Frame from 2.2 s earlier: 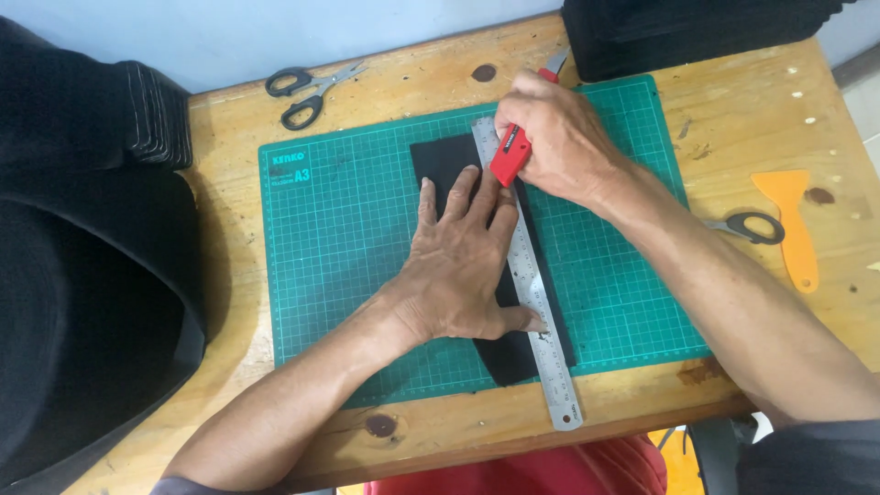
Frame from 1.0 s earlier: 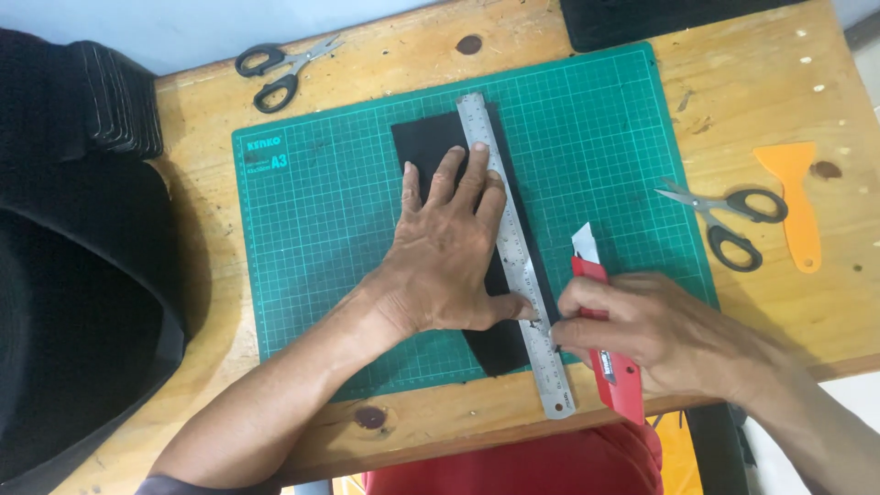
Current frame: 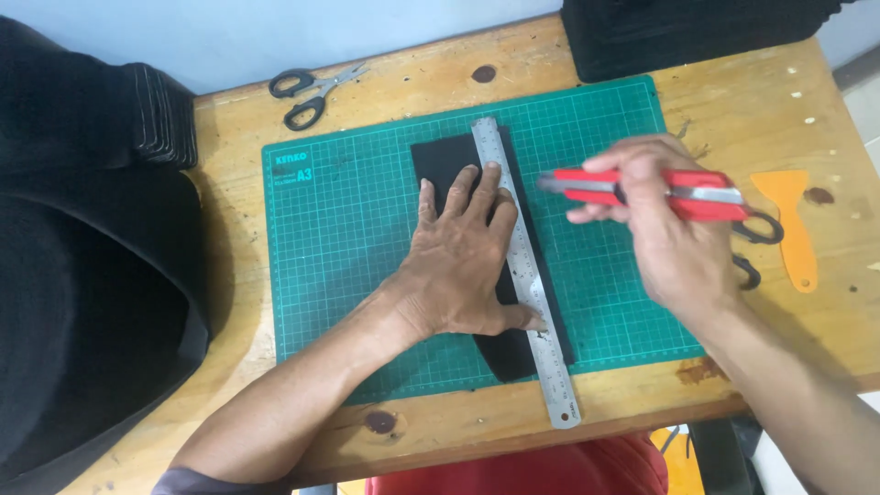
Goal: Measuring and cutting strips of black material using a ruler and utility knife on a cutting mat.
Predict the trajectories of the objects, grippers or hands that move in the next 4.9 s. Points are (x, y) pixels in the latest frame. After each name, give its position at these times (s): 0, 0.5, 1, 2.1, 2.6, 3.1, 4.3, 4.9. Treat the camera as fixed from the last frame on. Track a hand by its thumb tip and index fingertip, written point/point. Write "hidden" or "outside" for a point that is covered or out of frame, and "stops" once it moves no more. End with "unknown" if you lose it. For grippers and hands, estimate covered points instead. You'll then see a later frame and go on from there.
red utility knife: (646, 193) (576, 174) (558, 171) (554, 222) (563, 252) (586, 323) (617, 452) (580, 207)
right hand: (621, 161)/(588, 174) (533, 164)/(540, 139) (520, 163)/(526, 137) (518, 212)/(522, 187) (526, 241)/(528, 214) (545, 308)/(546, 280) (578, 432)/(571, 395) (535, 196)/(543, 164)

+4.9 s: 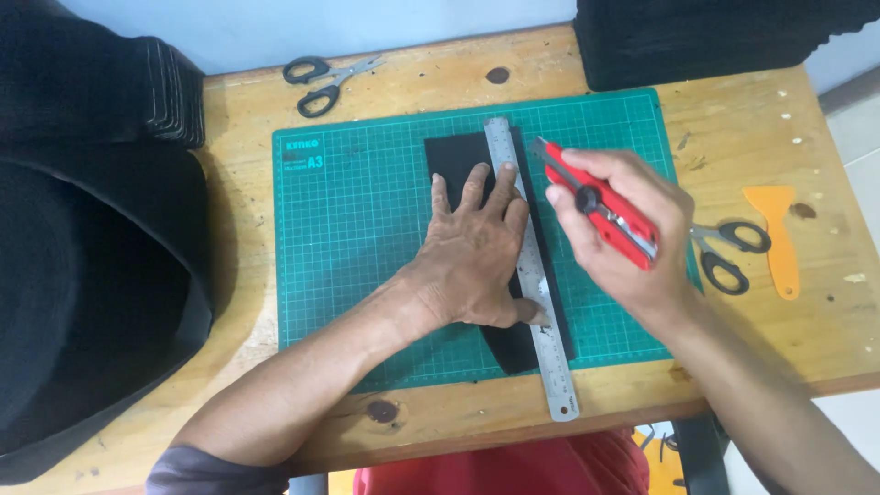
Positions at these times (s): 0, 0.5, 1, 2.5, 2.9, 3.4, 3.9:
red utility knife: (597, 203) (567, 173) (556, 178) (561, 178) (562, 174) (558, 179) (553, 181)
right hand: (553, 191)/(565, 160) (529, 162)/(537, 136) (526, 163)/(528, 143) (526, 162)/(532, 139) (528, 158)/(539, 134) (523, 165)/(533, 139) (525, 165)/(529, 142)

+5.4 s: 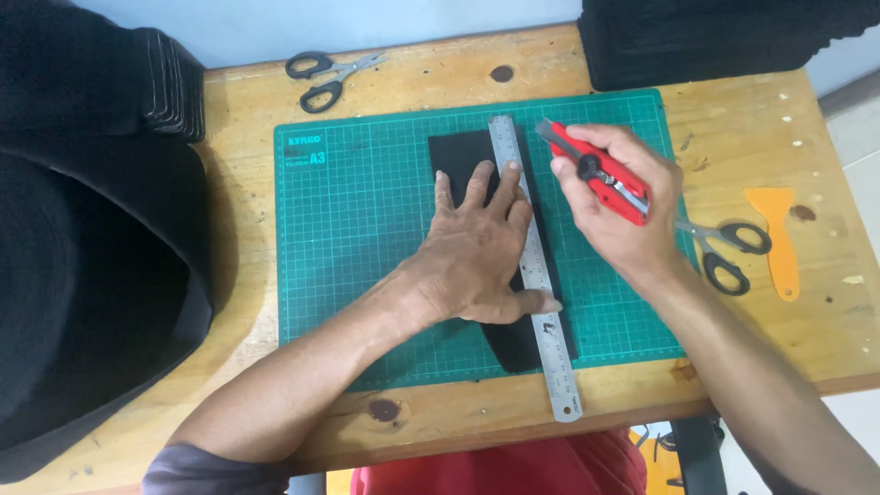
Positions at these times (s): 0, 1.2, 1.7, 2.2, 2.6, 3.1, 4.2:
red utility knife: (598, 172) (587, 261) (609, 357) (623, 441) (661, 431) (583, 175) (589, 274)
right hand: (556, 161)/(569, 133) (549, 246)/(555, 223) (575, 344)/(571, 303) (577, 490)/(576, 378) (617, 416)/(603, 366) (544, 166)/(558, 135) (552, 262)/(558, 234)

